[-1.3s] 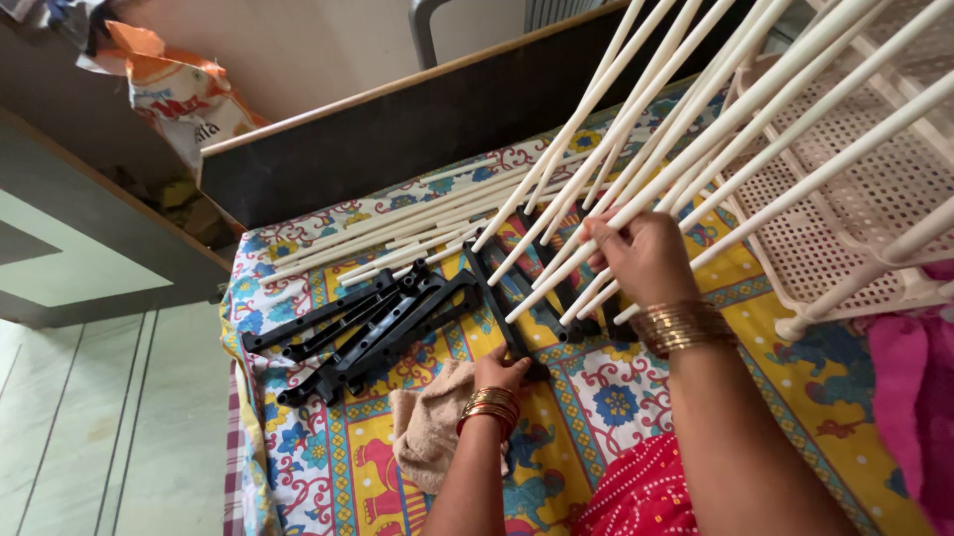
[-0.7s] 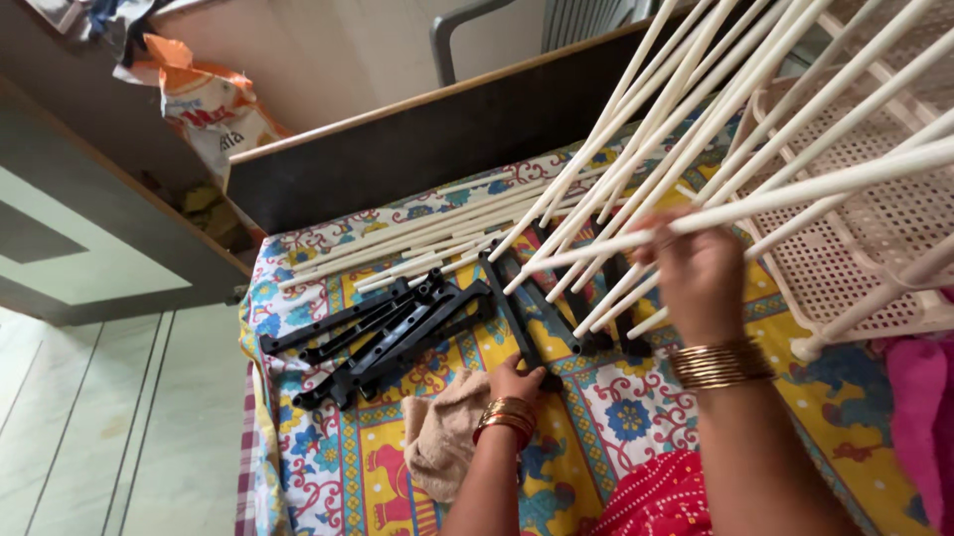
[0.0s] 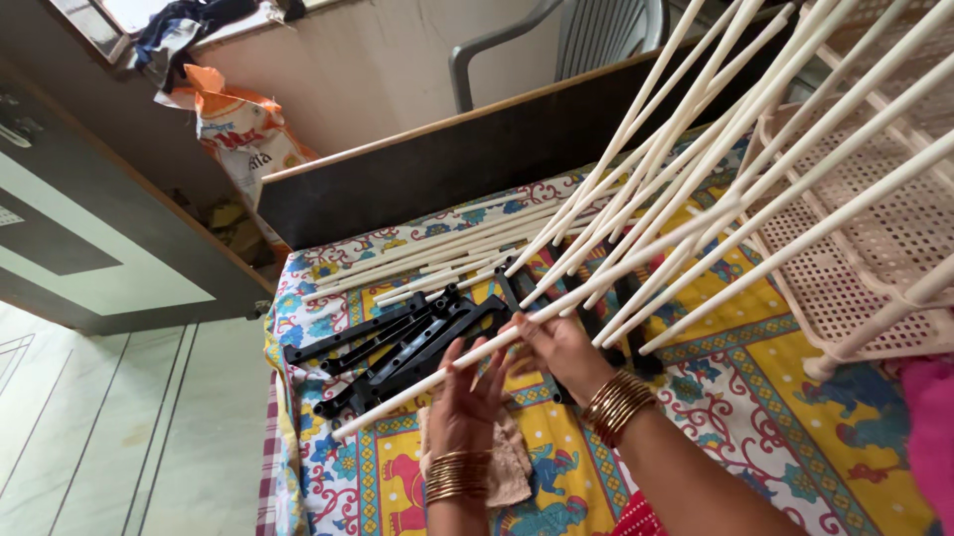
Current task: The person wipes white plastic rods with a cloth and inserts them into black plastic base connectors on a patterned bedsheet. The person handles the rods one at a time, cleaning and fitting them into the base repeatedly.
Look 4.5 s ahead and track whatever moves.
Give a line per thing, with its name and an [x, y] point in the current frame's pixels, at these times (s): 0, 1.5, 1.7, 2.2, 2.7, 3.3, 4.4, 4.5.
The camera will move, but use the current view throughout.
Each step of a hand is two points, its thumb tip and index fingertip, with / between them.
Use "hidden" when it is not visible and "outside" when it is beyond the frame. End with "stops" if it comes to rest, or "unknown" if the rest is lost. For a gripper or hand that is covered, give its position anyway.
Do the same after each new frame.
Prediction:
white plastic rod: [544, 314] [764, 236] [764, 249] [761, 248] [766, 227] [642, 194] [706, 188] [702, 192]
left hand: [448, 367]/[461, 342] [559, 374]/[540, 369] [556, 375]/[539, 369] [557, 372]/[540, 367] [559, 371]/[545, 368] [562, 375]/[548, 378] [523, 349]/[540, 351] [523, 349]/[542, 349]
right hand: [521, 319]/[511, 339] [595, 308]/[590, 311] [594, 309]/[586, 313] [584, 316]/[579, 318] [573, 317]/[573, 318] [554, 304]/[562, 306] stops

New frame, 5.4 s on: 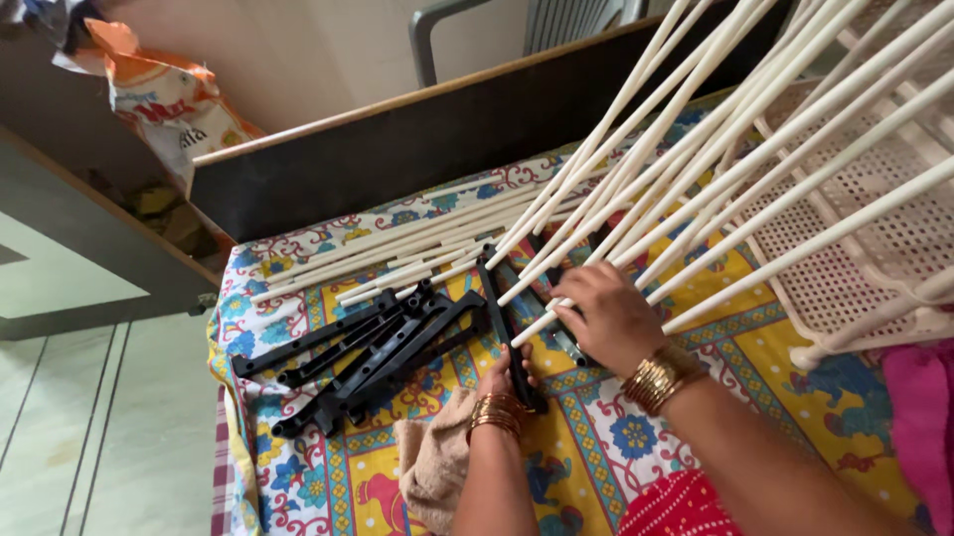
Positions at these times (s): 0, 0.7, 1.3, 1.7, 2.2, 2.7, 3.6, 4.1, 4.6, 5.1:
white plastic rod: [730, 179] [682, 174] [687, 177] [666, 185] [670, 181] [668, 183] [646, 181] [715, 184] [634, 164] [730, 200]
right hand: [557, 314]/[563, 302] [557, 305]/[553, 301] [553, 322]/[555, 317] [545, 317]/[544, 311] [546, 323]/[550, 316] [539, 318]/[543, 309] [535, 313]/[537, 309] [537, 321]/[545, 315] [568, 291]/[569, 281] [554, 324]/[562, 317]

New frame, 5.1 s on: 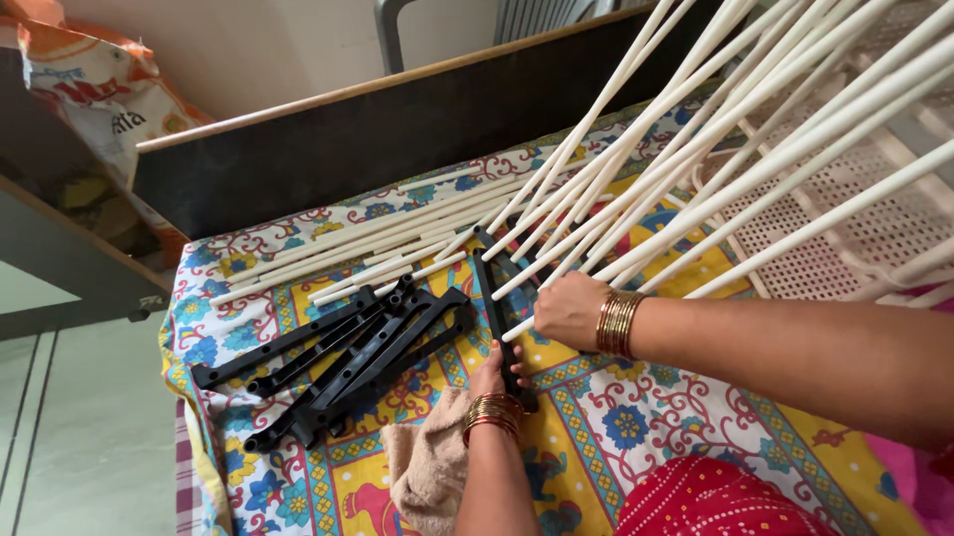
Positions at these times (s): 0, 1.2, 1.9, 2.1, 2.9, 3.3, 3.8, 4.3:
white plastic rod: [730, 194] [683, 178] [668, 180] [622, 181] [590, 160] [614, 167] [644, 145] [697, 123]
black base connector with rods: [498, 325] [497, 327] [501, 329] [497, 328] [495, 326] [497, 326] [511, 316] [518, 312]
left hand: [491, 341]/[508, 346] [491, 341]/[509, 343] [490, 344]/[509, 344] [489, 344]/[508, 342] [486, 345]/[504, 342] [488, 345]/[505, 343] [521, 344]/[525, 338] [551, 368]/[521, 344]
right hand: [553, 322]/[560, 315] [536, 339]/[545, 334] [529, 316]/[532, 311] [524, 314]/[522, 305] [514, 321]/[520, 318] [533, 320]/[529, 310] [546, 294]/[550, 291] [551, 293]/[553, 288]

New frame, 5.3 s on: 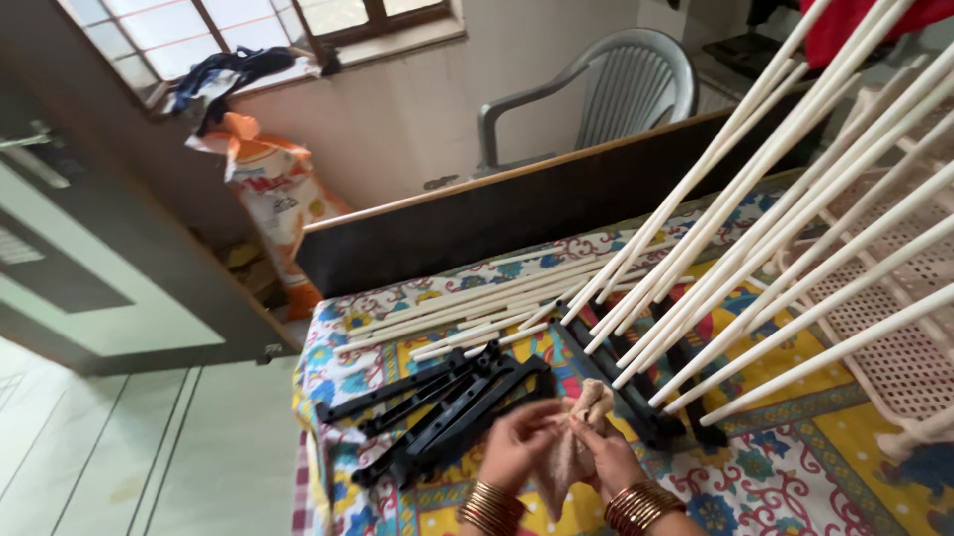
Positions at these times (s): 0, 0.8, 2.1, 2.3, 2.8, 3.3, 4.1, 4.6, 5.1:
white plastic rod: hidden [447, 315] [537, 397] [572, 421] [615, 465] [618, 376] [491, 346] [387, 407] [301, 399]
beige cloth: [569, 444] [562, 445] [580, 374] [576, 393] [723, 364] [610, 392] [550, 413] [544, 481] [524, 469]
left hand: [555, 435]/[556, 405] [490, 304]/[488, 283] [543, 391]/[537, 400] [567, 447]/[562, 452] [562, 526]/outside [598, 451]/[606, 486] [570, 404]/[572, 387] [516, 467]/[519, 461] [472, 449]/[478, 449]
right hand: [576, 425]/[570, 410] [560, 418]/[561, 404] [593, 375]/[570, 365] [600, 375]/[579, 366] [785, 333]/[754, 323] [651, 385]/[629, 365] [562, 456]/[551, 406] [563, 506]/[552, 483] [555, 513]/[547, 490]

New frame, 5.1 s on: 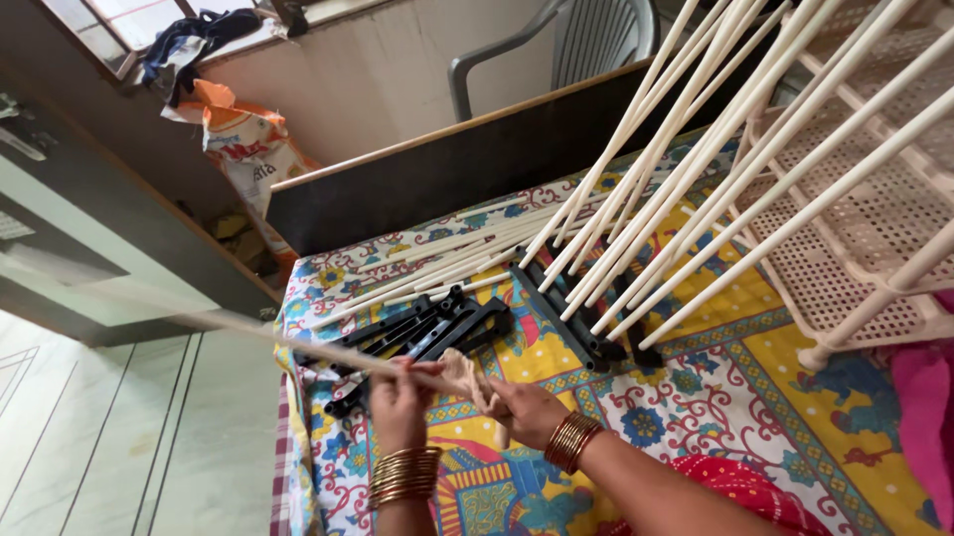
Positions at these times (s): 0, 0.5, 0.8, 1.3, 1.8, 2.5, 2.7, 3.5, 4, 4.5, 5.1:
white plastic rod: [261, 331] [299, 290] [335, 257] [326, 254] [336, 228] [280, 228] [320, 220] [766, 211] [798, 198] [749, 198] [744, 207]
beige cloth: [474, 387] [477, 378] [492, 398] [489, 399] [497, 414] [486, 374] [490, 366] [496, 396] stops
left hand: [412, 363]/[418, 363] [448, 361]/[450, 367] [455, 364]/[458, 350] [453, 359]/[450, 357] [457, 351]/[460, 340] [445, 336]/[435, 345] [436, 322]/[425, 331] [571, 353]/[539, 329] [596, 357]/[593, 357] [583, 367]/[584, 359] [575, 374]/[576, 363]
right hand: [487, 412]/[482, 396] [484, 409]/[469, 379] [476, 402]/[478, 396] [471, 403]/[480, 407] [475, 392]/[460, 389] [469, 392]/[476, 384] [483, 386]/[495, 392] [656, 257]/[648, 261] [682, 257]/[672, 264] [656, 272]/[650, 281] [648, 281]/[642, 290]

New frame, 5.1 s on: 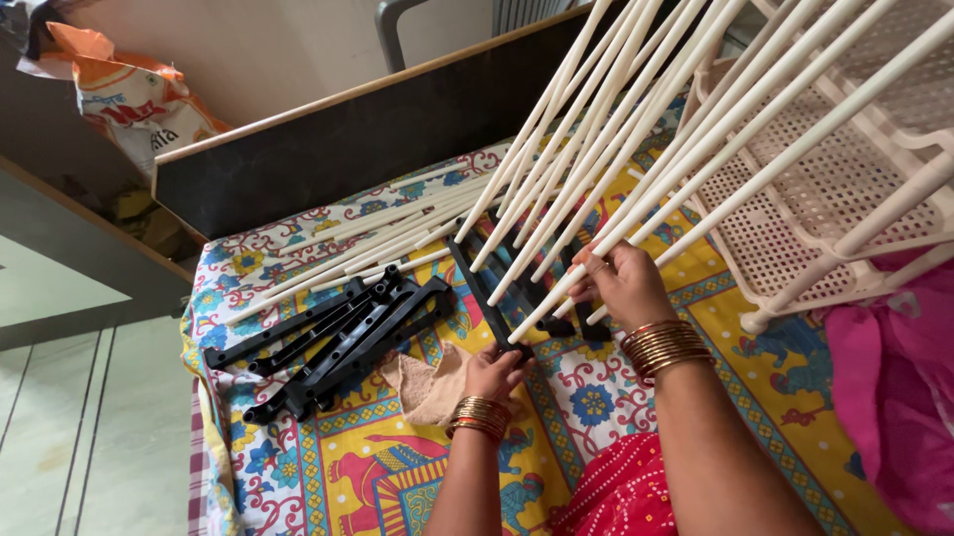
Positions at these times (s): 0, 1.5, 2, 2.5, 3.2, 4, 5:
white plastic rod: [683, 170] [649, 177] [659, 158] [671, 155] [677, 160] [683, 113] [683, 113]
beige cloth: [429, 384] [429, 384] [429, 384] [429, 384] [429, 384] [448, 384] [446, 356]
left hand: [515, 352]/[517, 340] [519, 361]/[520, 348] [517, 356]/[520, 346] [520, 356]/[522, 346] [523, 357]/[524, 347] [452, 392]/[440, 371] [442, 236]/[429, 189]
right hand: [585, 254]/[579, 263] [554, 269]/[557, 280] [557, 281]/[573, 280] [596, 250]/[600, 249] [600, 262]/[603, 257] [493, 338]/[493, 319] [458, 360]/[459, 344]

